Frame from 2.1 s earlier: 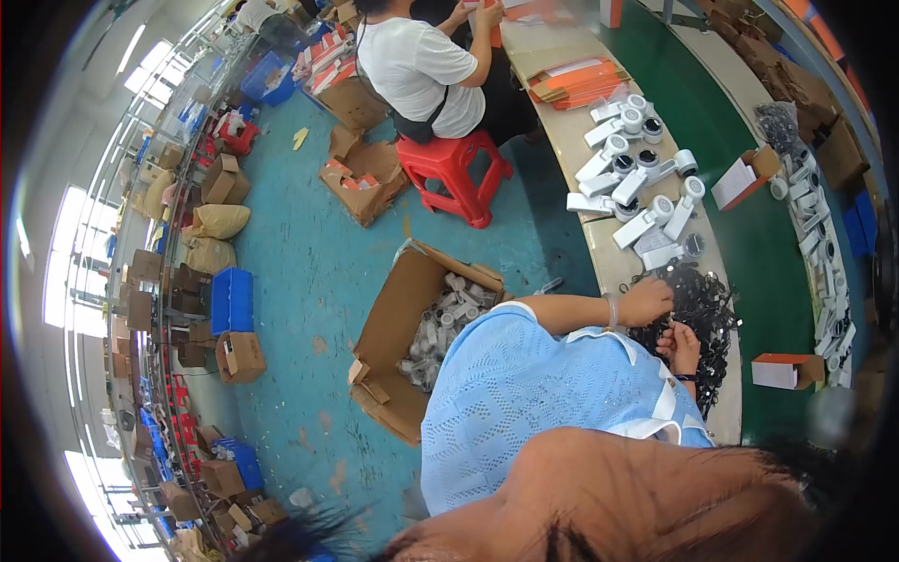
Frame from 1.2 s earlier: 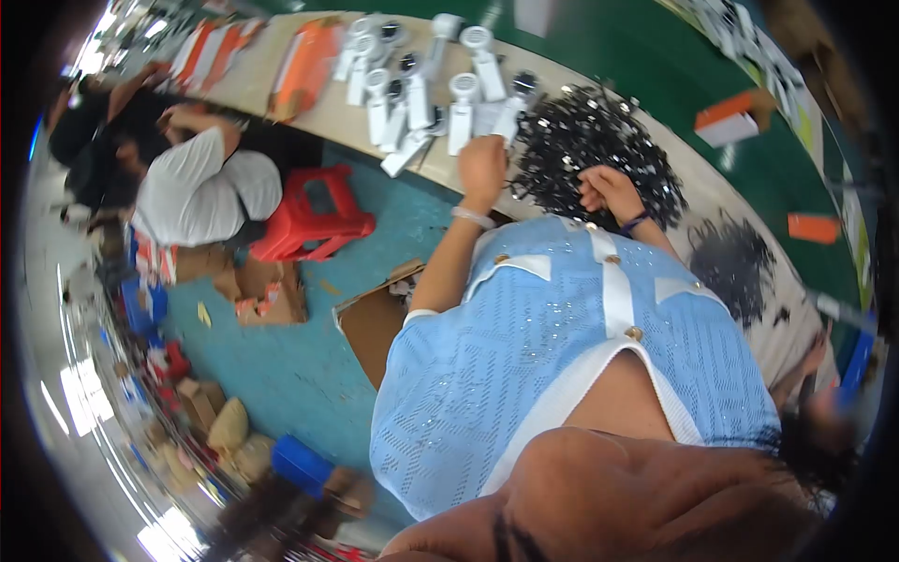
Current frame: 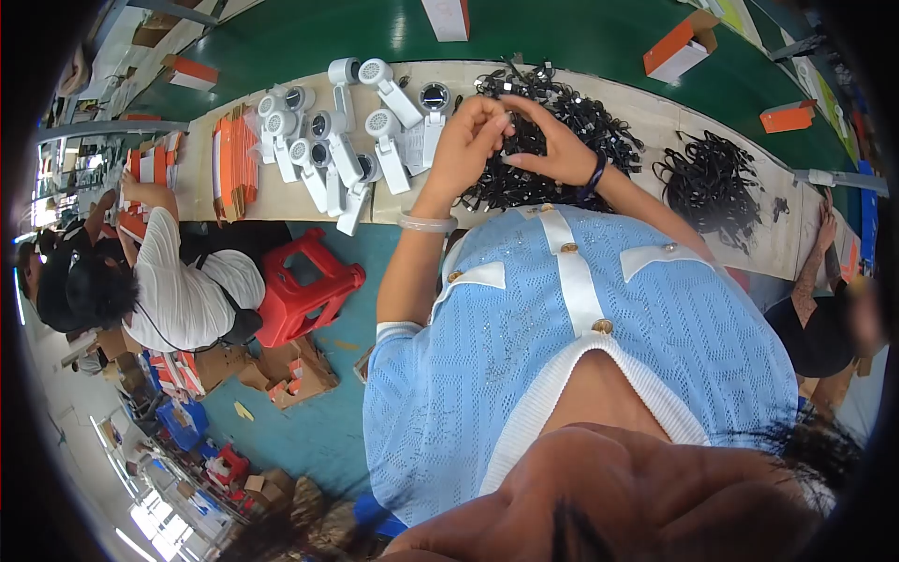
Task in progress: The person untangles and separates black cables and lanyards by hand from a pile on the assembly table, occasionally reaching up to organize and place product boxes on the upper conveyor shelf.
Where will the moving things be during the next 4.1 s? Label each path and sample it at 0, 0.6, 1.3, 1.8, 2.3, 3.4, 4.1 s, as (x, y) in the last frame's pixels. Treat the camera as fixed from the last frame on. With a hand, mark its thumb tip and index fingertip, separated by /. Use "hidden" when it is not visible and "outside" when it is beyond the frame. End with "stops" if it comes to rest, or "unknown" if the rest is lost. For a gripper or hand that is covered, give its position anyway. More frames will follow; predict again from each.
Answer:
black cable and lanyard bundle: (507, 118) (516, 102) (516, 149) (482, 199) (471, 203) (500, 166) (523, 155)
left hand: (504, 119)/(505, 120) (422, 113)/(407, 104) (499, 158)/(499, 148) (463, 204)/(455, 202) (465, 211)/(455, 201) (502, 189)/(503, 182) (518, 175)/(516, 165)
right hand: (511, 146)/(505, 116) (532, 110)/(507, 102) (535, 150)/(517, 66) (499, 207)/(508, 199) (493, 204)/(495, 195) (509, 160)/(514, 161) (529, 142)/(529, 146)

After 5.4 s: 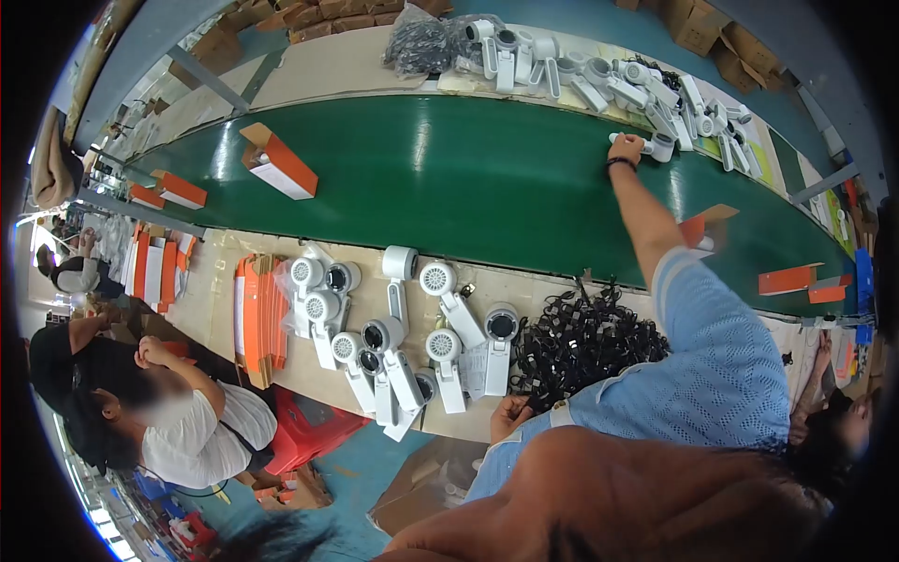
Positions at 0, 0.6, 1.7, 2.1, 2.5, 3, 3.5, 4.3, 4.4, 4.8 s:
white handheld fan: (646, 145) (582, 56) hidden hidden hidden hidden hidden hidden hidden hidden
right hand: (620, 131)/(628, 136) (575, 76)/(577, 74) (581, 392)/(572, 364) stops

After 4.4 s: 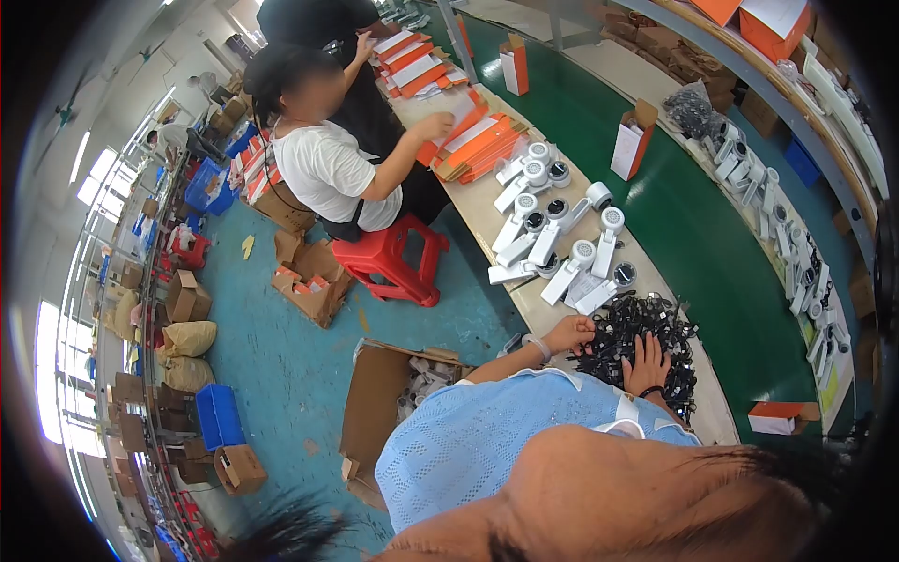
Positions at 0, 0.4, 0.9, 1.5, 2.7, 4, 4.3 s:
black cable and lanyard bundle: (591, 329) (593, 329) (593, 329) (593, 330) (672, 183) hidden hidden
left hand: (593, 337)/(593, 333) (593, 337)/(593, 333) (593, 337)/(593, 333) (593, 337)/(593, 333) (665, 189)/(666, 185) (606, 365)/(620, 371) (584, 357)/(598, 362)

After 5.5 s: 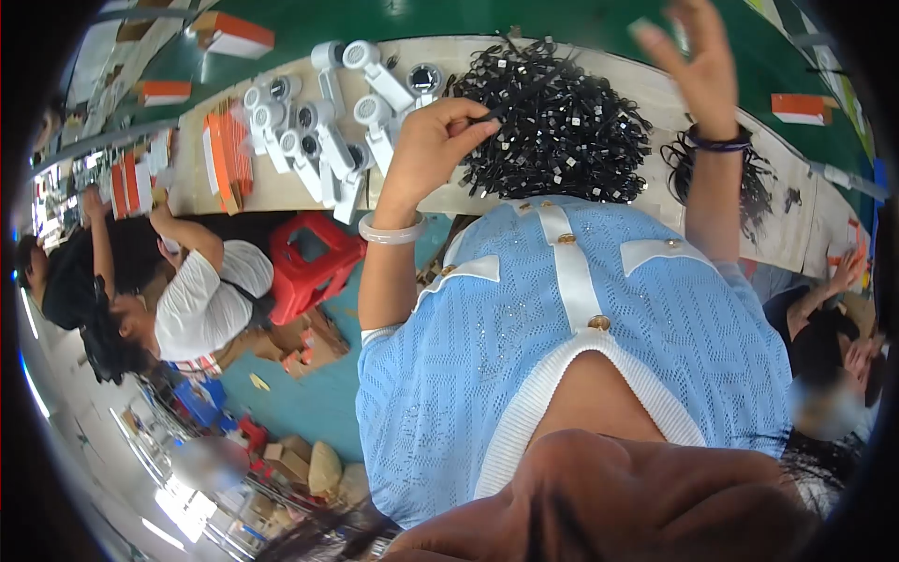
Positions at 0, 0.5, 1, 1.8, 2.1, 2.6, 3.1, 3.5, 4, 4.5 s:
black cable and lanyard bundle: (487, 118) (451, 170) (450, 165) (469, 162) (472, 143) (412, 94) (220, 3) outside hidden hidden
left hand: (491, 132)/(485, 124) (440, 172)/(436, 169) (451, 180)/(448, 176) (466, 177)/(465, 173) (464, 156)/(461, 149) (410, 100)/(401, 86) (216, 10)/(207, 7) outside outside outside
right hand: (634, 29)/outside (465, 171)/(468, 175) (454, 151)/(458, 158) (476, 157)/(476, 153) (474, 137)/(470, 150) (486, 128)/(494, 136) unknown

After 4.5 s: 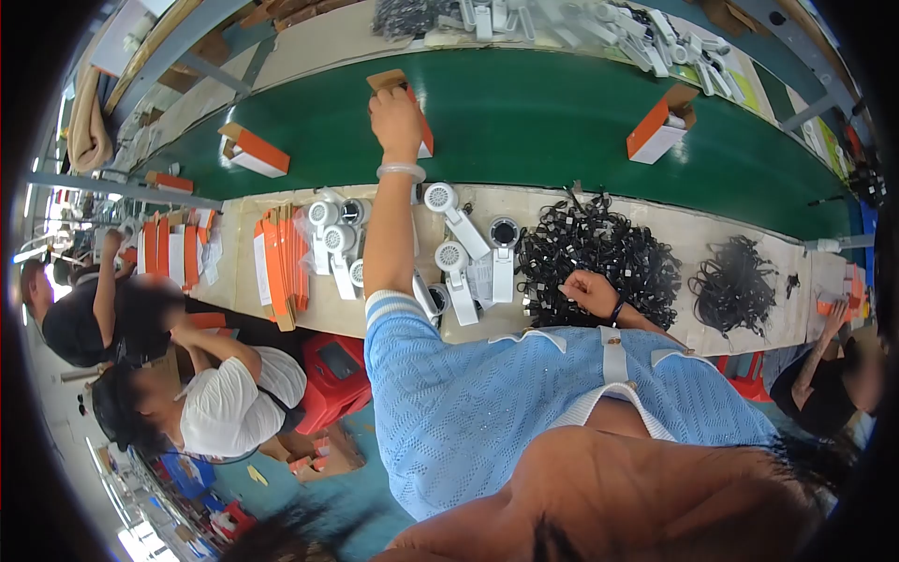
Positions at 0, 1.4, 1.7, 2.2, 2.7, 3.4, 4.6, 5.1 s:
black cable and lanyard bundle: hidden hidden hidden hidden hidden (744, 287) (571, 343) (569, 336)
left hand: (419, 104)/(402, 98) (458, 103)/(445, 86) (473, 101)/(459, 85) (483, 98)/(472, 73) (562, 241)/(562, 226) (725, 320)/(729, 300) (546, 350)/(543, 340) (556, 342)/(552, 334)
right hand: (563, 290)/(568, 293) (564, 295)/(569, 294) (560, 296)/(565, 295) (680, 273)/(681, 271) (719, 283)/(718, 283) (776, 323)/(775, 297) (600, 344)/(599, 344) (594, 326)/(594, 333)

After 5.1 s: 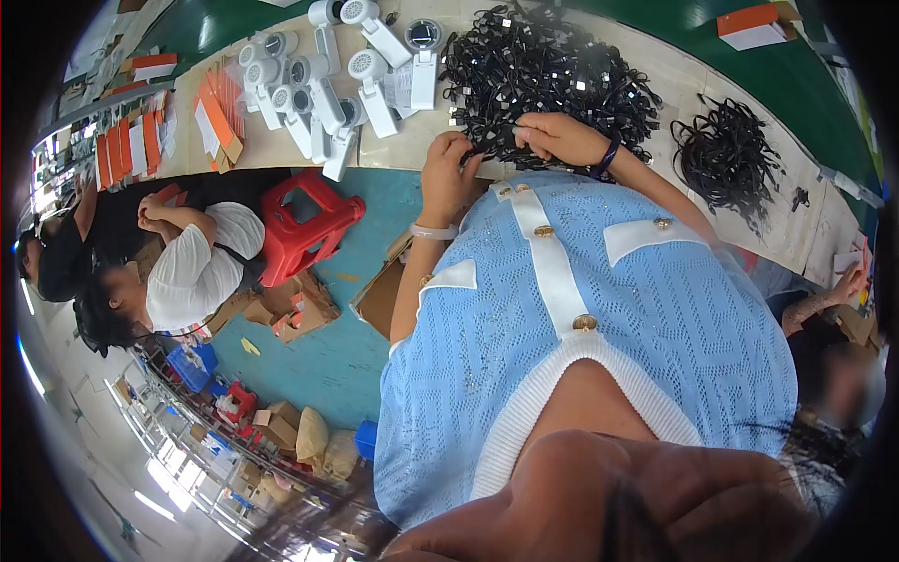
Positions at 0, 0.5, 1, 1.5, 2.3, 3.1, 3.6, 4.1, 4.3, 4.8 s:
black cable and lanyard bundle: (492, 145) (490, 143) (505, 125) (494, 122) (496, 125) (424, 38) outside outside outside hidden
left hand: (478, 154)/(472, 142) (466, 114)/(470, 114) (482, 96)/(493, 94) (474, 102)/(474, 106) (489, 128)/(489, 123) (441, 125)/(437, 111) (405, 134)/(403, 120) (413, 133)/(415, 122) (416, 137)/(420, 128) (458, 140)/(461, 134)
right hand: (519, 131)/(524, 144) (493, 140)/(490, 154) (505, 126)/(503, 143) (513, 137)/(518, 140) (520, 136)/(515, 126) (418, 35)/(419, 31) outside outside outside (527, 27)/(523, 23)

